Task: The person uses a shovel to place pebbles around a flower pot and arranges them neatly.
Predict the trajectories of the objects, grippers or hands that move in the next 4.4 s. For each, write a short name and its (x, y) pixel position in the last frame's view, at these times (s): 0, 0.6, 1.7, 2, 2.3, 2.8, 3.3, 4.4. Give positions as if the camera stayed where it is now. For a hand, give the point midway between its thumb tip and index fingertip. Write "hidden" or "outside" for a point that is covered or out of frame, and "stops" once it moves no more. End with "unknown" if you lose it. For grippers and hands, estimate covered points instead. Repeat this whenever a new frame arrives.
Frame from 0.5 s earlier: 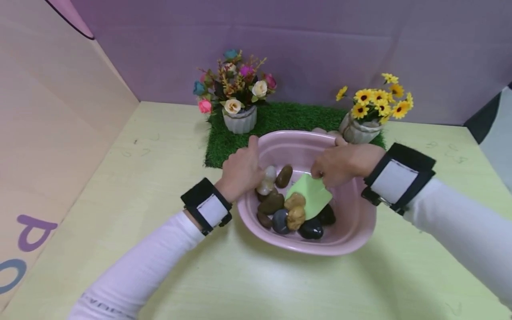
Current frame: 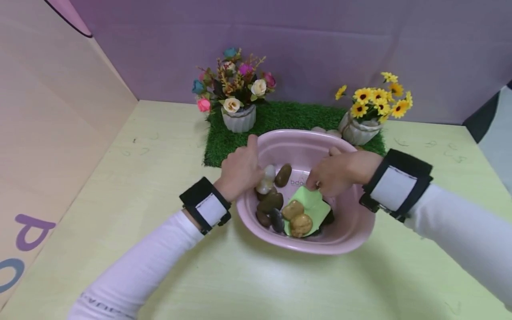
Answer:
light green shovel: (310, 207) (308, 208) (293, 203) (296, 198) (299, 190) (296, 171) (299, 153) (307, 111)
small golden tan pebble: (293, 210) (289, 208) (274, 198) (277, 193) (278, 184) (276, 164) (281, 144) (297, 99)
large golden tan pebble: (301, 225) (298, 224) (279, 215) (282, 210) (284, 202) (280, 180) (282, 158) (290, 109)
right hand: (329, 189) (323, 190) (313, 191) (316, 186) (314, 181) (318, 163) (320, 151) (326, 114)

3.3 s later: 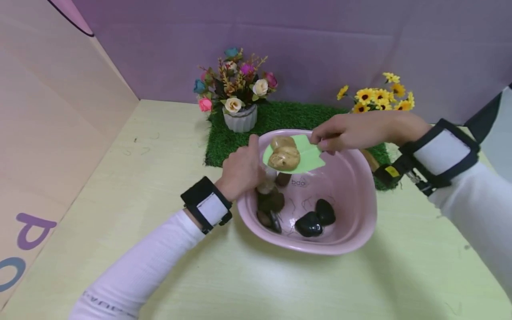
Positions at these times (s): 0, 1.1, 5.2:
light green shovel: (301, 153) (308, 111) hidden
small golden tan pebble: (282, 144) (299, 99) hidden
large golden tan pebble: (284, 158) (292, 109) hidden
right hand: (321, 151) (327, 114) unknown

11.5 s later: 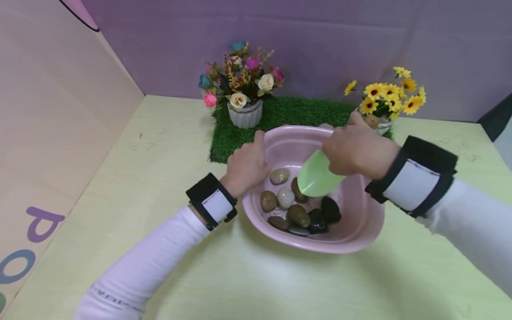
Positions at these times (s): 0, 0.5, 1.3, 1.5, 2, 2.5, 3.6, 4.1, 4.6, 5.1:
light green shovel: (320, 174) (311, 174) (305, 195) (303, 200) (306, 206) (303, 207) (302, 198) (309, 181) (309, 162) (314, 137)
slender brown pebble: (298, 189) (306, 199) (300, 209) (297, 208) (299, 207) (296, 206) (298, 190) (305, 174) (306, 155) (312, 129)
large oval brown pebble: (298, 215) (298, 215) (294, 221) (293, 219) (293, 223) (289, 221) (289, 206) (295, 188) (295, 166) (298, 137)
round white pebble: (286, 197) (286, 197) (278, 205) (271, 201) (270, 201) (270, 200) hidden hidden (287, 193) (287, 193)
flat dark brown pebble: (278, 223) (278, 223) (271, 217) stops
right hand: (336, 162) (327, 162) (323, 184) (322, 186) (324, 195) (322, 198) (328, 187) (331, 175) (326, 160) (331, 138)

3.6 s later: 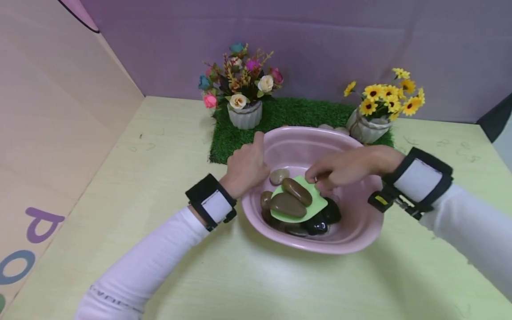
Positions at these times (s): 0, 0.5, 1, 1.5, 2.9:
light green shovel: (302, 198) (308, 182) (309, 163) (313, 138) (316, 111)
slender brown pebble: (297, 191) (304, 175) (306, 156) (311, 130) (316, 106)
large oval brown pebble: (288, 206) (295, 188) (294, 167) (298, 138) (301, 106)
right hand: (327, 188) (330, 176) (325, 161) (330, 139) (335, 121)

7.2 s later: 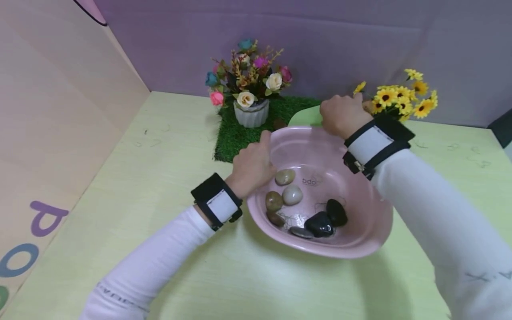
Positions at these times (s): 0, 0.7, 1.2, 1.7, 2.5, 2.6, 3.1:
light green shovel: (308, 117) (303, 117) (310, 99) (306, 146) (303, 169) (303, 172) (299, 177)
round white pebble: (292, 195) (292, 195) (292, 195) (292, 195) (296, 208) (297, 211) (299, 211)
mottled beige pebble: (285, 177) (285, 177) (285, 177) (285, 177) (284, 191) (286, 194) (287, 194)
round ochre pebble: (274, 201) (274, 201) (274, 201) (274, 201) (277, 207) stops
right hand: (329, 119) (329, 117) (337, 102) (322, 137) (320, 160) (318, 161) (318, 164)

